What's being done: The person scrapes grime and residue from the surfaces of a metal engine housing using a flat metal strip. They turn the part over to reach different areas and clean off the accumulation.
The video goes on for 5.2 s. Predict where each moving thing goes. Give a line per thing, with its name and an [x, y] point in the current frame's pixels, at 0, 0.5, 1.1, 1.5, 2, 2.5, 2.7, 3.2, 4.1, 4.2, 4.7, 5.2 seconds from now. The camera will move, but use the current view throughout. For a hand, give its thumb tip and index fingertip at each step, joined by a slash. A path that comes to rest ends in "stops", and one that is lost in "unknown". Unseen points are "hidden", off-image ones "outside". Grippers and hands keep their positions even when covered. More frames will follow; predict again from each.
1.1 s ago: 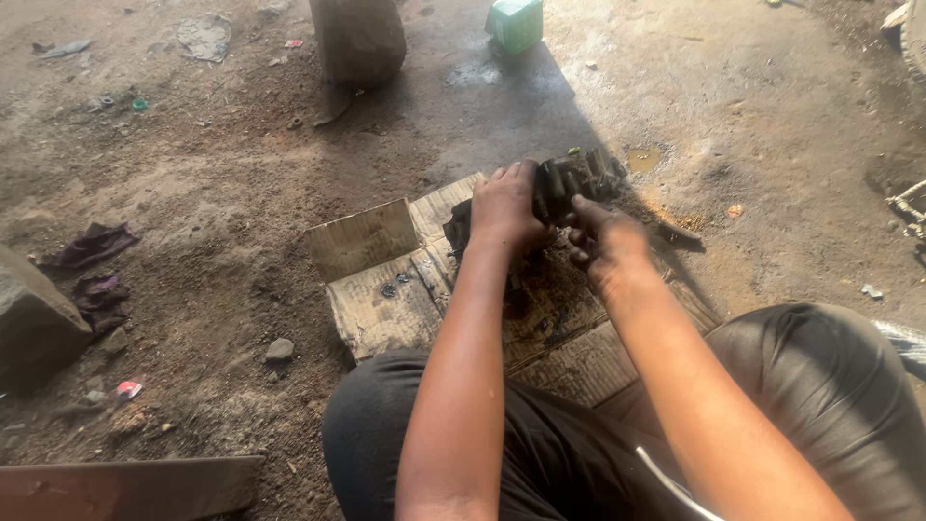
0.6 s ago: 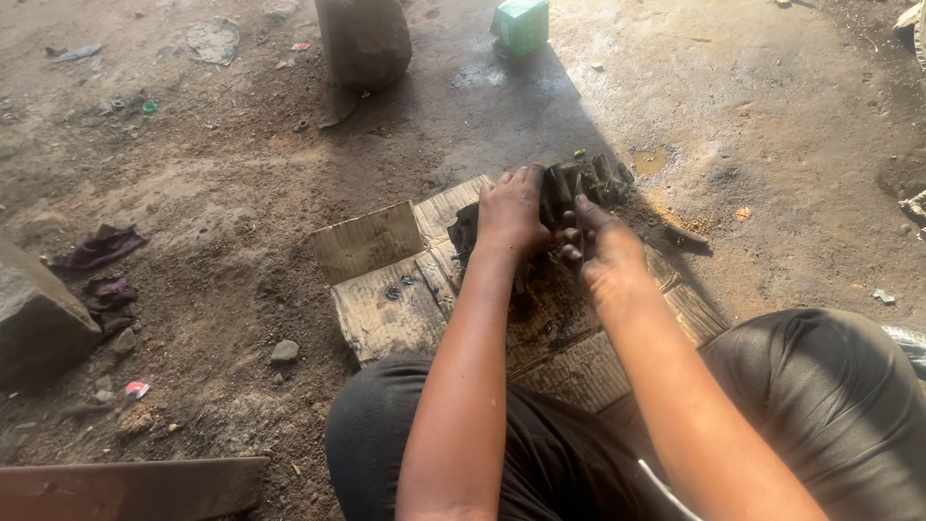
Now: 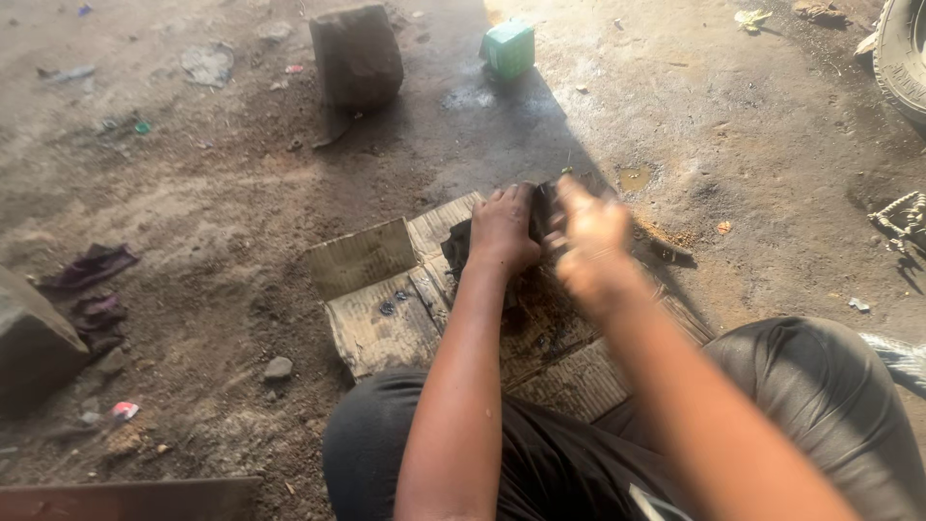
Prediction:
flat metal strip: hidden [584, 189] [582, 176] [585, 189] [592, 169] [591, 183] [601, 142] [604, 164] [607, 198] [609, 200] [609, 190] [608, 212]
right hand: [567, 179]/[589, 187] [591, 213]/[603, 203] [604, 205]/[602, 193] [595, 215]/[589, 197] [594, 180]/[593, 176] [594, 202]/[591, 189] [590, 159]/[585, 148] [615, 200]/[605, 198] [611, 214]/[596, 208] [621, 213]/[596, 210] [611, 201]/[604, 198] [618, 220]/[614, 218]

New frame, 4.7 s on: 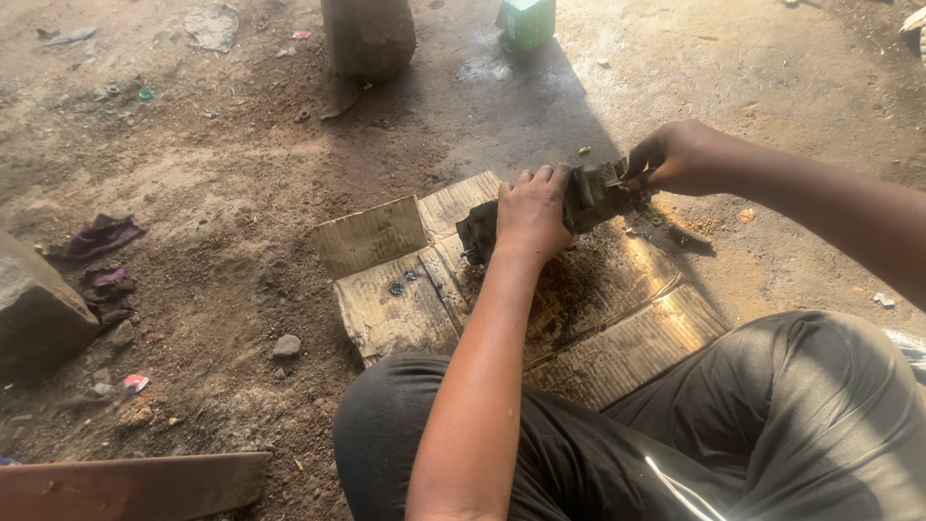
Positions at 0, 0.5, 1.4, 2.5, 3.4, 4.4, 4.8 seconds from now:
flat metal strip: [637, 179] [636, 203] [627, 202] [639, 189] [587, 202] hidden hidden
left hand: [567, 239]/[562, 174] [552, 244]/[573, 176] [555, 237]/[568, 174] [555, 238]/[563, 176] [564, 238]/[554, 159] [540, 218]/[546, 179] [586, 211]/[559, 185]
right hand: [639, 191]/[631, 188] [646, 211]/[641, 209] [636, 189]/[634, 190] [626, 187]/[617, 187] [605, 208]/[589, 202] [594, 323]/[583, 309] [658, 229]/[662, 231]

